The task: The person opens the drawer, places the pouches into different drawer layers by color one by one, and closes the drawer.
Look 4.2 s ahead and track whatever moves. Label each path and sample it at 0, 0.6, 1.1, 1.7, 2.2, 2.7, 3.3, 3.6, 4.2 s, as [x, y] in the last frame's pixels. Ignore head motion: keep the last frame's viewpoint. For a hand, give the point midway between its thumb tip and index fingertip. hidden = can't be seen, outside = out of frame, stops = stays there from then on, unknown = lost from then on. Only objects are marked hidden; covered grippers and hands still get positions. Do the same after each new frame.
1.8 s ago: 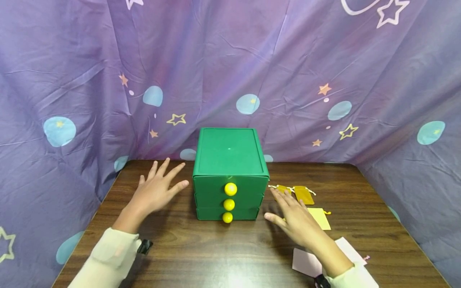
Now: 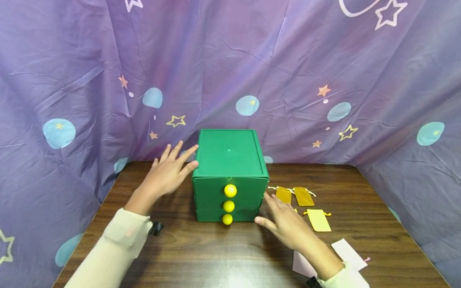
right hand: [264, 202] [263, 202] [259, 200] [265, 199] [247, 195] [239, 189] [234, 186] stops

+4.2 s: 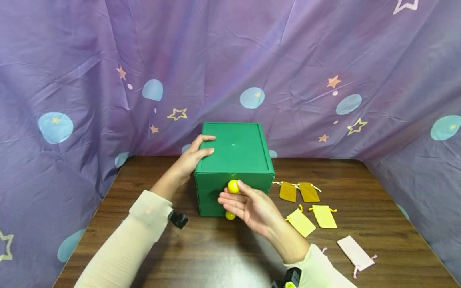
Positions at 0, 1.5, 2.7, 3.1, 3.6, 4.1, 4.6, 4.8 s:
green drawer with yellow knob: [234, 182] [234, 185] [234, 189] [234, 190] [235, 192] [235, 194] stops
right hand: [239, 183] [239, 189] [240, 195] [240, 197] [240, 200] [240, 203] [240, 207] [240, 208]

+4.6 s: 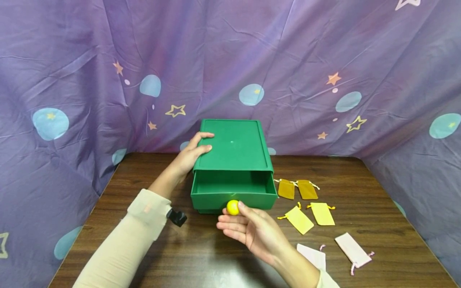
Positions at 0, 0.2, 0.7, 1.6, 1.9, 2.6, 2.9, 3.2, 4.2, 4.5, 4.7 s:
right hand: [239, 205] [239, 206] [239, 210] [239, 216] [239, 218] [240, 221] [240, 221] [245, 222] [269, 225] [276, 224] [281, 223]

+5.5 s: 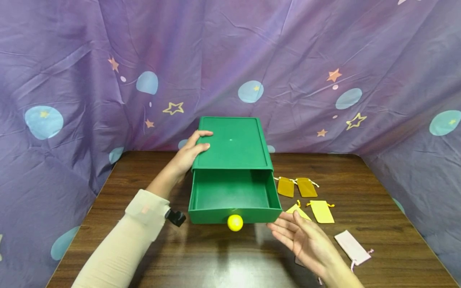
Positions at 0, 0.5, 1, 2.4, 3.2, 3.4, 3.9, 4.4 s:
right hand: [292, 211] [296, 203] [300, 198] [303, 188] [307, 182] [307, 182] [305, 181] [303, 182]

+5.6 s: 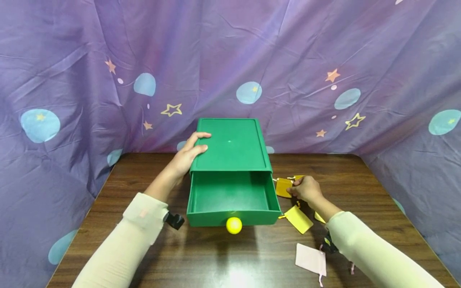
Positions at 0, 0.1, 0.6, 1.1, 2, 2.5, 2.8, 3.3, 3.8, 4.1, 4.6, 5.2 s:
mustard drawstring pouch: [284, 188] [284, 188] [283, 186] [284, 186] [286, 184] [288, 184] [288, 183] [289, 182] [287, 180] [288, 179] [287, 179] [284, 180]
right hand: [296, 188] [295, 188] [292, 186] [294, 184] [297, 181] stops

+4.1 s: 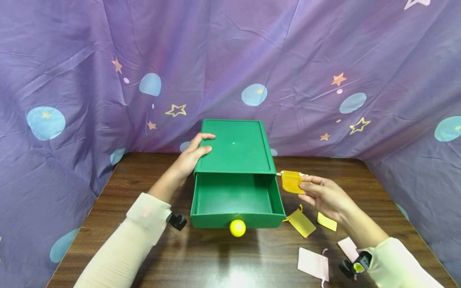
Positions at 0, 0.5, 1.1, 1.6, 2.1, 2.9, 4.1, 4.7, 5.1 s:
mustard drawstring pouch: [292, 182] [292, 182] [290, 183] [288, 184] [288, 184] [267, 189] [233, 187] [221, 194] [217, 197]
right hand: [305, 181] [306, 180] [305, 182] [303, 184] [301, 182] [281, 186] [250, 184] [237, 188] [234, 191]

